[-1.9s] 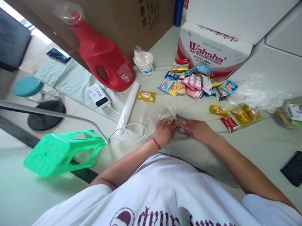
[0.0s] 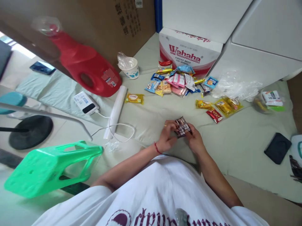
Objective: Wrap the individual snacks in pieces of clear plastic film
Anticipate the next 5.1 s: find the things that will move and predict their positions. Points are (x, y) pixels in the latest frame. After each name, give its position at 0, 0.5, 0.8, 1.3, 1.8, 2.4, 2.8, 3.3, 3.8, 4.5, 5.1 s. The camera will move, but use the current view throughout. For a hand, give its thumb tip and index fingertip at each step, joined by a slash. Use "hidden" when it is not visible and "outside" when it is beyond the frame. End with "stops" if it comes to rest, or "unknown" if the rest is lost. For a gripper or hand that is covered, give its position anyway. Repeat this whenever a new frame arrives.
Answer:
dark brown snack packet: (182, 127) (245, 108) (279, 98) stops
clear plastic film piece: (182, 127) (243, 109) (279, 98) stops
clear plastic film piece: hidden hidden hidden (239, 91) (210, 112) (188, 124) (180, 120) (183, 128) (186, 130) (181, 125) (176, 131)
left hand: (174, 138)/(175, 131) (152, 133)/(155, 132) (153, 133)/(157, 132) (154, 133)/(158, 132) (167, 129)/(166, 128) (176, 122)/(175, 125) (170, 116)/(168, 119) (166, 112)/(163, 115) (180, 122)/(178, 124) (167, 112)/(165, 115) (151, 112)/(148, 112)

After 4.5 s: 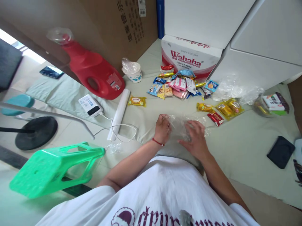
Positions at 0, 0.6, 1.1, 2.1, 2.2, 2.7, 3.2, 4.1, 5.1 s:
clear plastic film piece: (183, 127) (178, 133) (185, 126) (179, 131) (179, 131) (179, 131) (179, 131) (176, 134) (179, 128)
pink and white snack packet: (178, 83) (178, 83) (178, 83) (180, 81) (184, 85) (185, 135) (181, 135) (178, 130) (180, 128)
left hand: (170, 114)/(167, 118) (155, 114)/(151, 115) (168, 129)/(170, 125) (166, 135)/(170, 128) (165, 135)/(169, 128) (163, 134)/(168, 128) (163, 135)/(168, 127) (160, 131)/(163, 120) (159, 127)/(158, 132)
right hand: (183, 137)/(184, 129) (198, 115)/(199, 117) unknown

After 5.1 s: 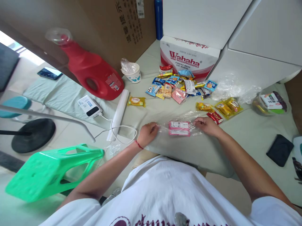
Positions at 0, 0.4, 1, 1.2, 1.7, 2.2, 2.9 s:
clear plastic film piece: (178, 127) (177, 123) (174, 118) (174, 118) (172, 122) (167, 123) (178, 124)
pink and white snack packet: (179, 128) (179, 128) (179, 128) (179, 128) (178, 127) (171, 126) (178, 126)
left hand: (158, 127)/(158, 132) (158, 123)/(159, 122) (162, 122)/(159, 113) (165, 119)/(164, 114) (165, 122)/(165, 120) (159, 120)/(161, 119) (174, 125)/(177, 125)
right hand: (193, 124)/(193, 127) (186, 116)/(181, 105) (175, 107)/(180, 112) (173, 107)/(180, 113) (174, 115)/(171, 116) (173, 134)/(167, 127) (183, 138)/(177, 133)

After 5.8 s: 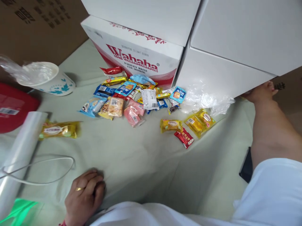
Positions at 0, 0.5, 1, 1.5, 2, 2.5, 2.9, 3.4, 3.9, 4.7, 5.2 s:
clear plastic film piece: (260, 99) (267, 91) stops
pink and white snack packet: (260, 99) (267, 91) stops
clear plastic film piece: hidden hidden (180, 109) (112, 173) (118, 172) (139, 162) (131, 164) (123, 188) (131, 176) (107, 179) (130, 163)
left hand: (100, 180)/(103, 180) (99, 182)/(103, 181) (84, 194)/(91, 194) (119, 164)/(127, 153) (115, 157)/(122, 152) (103, 148)/(115, 151) (127, 164)/(127, 159) (128, 180)/(127, 177) (102, 157)/(100, 160) (66, 142)/(55, 138) (123, 169)/(127, 153)

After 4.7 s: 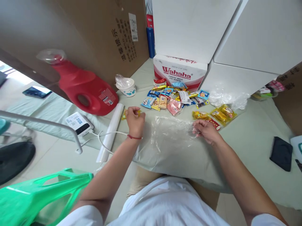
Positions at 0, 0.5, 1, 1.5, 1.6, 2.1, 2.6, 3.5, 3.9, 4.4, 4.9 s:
clear plastic film piece: (172, 133) (179, 133) (180, 139) (181, 138) (181, 138) (178, 146) stops
pale pink wafer packet: (174, 107) (174, 107) (174, 107) (174, 107) (174, 107) (172, 106) (174, 104) (177, 141) (177, 141) (177, 141) (179, 138)
yellow snack packet with white label: (125, 115) (125, 115) (125, 115) (125, 115) (125, 115) (125, 115) (125, 115) (128, 114) (159, 101) (167, 106) (167, 106)
light blue snack packet: (149, 102) (149, 102) (149, 102) (149, 102) (149, 102) (149, 102) (149, 102) (149, 102) (163, 92) (169, 96) (169, 96)
pale yellow snack packet: (156, 104) (156, 104) (156, 104) (156, 104) (156, 104) (156, 104) (156, 104) (156, 104) (167, 107) (177, 110) (177, 110)
blue biscuit packet: (168, 92) (168, 92) (168, 92) (168, 92) (168, 92) (168, 92) (168, 92) (168, 92) (172, 89) stops
left hand: (146, 114)/(143, 110) (169, 142)/(171, 131) (176, 129)/(177, 131) (169, 128)/(171, 122) (167, 129)/(169, 122) (166, 141)/(168, 132) (166, 140)/(167, 132) (165, 140)/(168, 132) (166, 140)/(168, 132) (163, 138)/(165, 130) (164, 137)/(166, 129)
right hand: (191, 124)/(194, 126) (208, 119)/(209, 120) (201, 138)/(204, 131) (207, 145)/(209, 143) (212, 143)/(214, 142) (173, 110)/(176, 110) (176, 108)/(178, 104) (139, 121)/(131, 114) (163, 103)/(158, 98) (185, 113)/(181, 112) (180, 143)/(179, 136)

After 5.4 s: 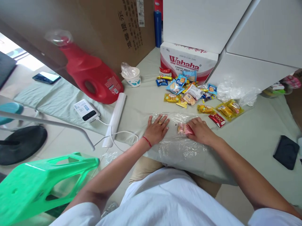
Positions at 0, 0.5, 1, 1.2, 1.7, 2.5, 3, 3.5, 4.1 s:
clear plastic film piece: (179, 136) (180, 136) (181, 135) (179, 136) (178, 134) (173, 124) (177, 123) (175, 130) (189, 130)
pale pink wafer packet: (185, 129) (186, 127) (193, 125) (185, 129) (181, 131) (181, 131) (180, 128) (178, 131) (181, 131)
right hand: (187, 134)/(186, 128) (185, 131)/(185, 126) (192, 128)/(193, 123) (185, 132)/(184, 125) (199, 151)/(196, 145) (191, 114)/(188, 113) (173, 110)/(174, 111) (183, 141)/(172, 138) (184, 143)/(175, 142)

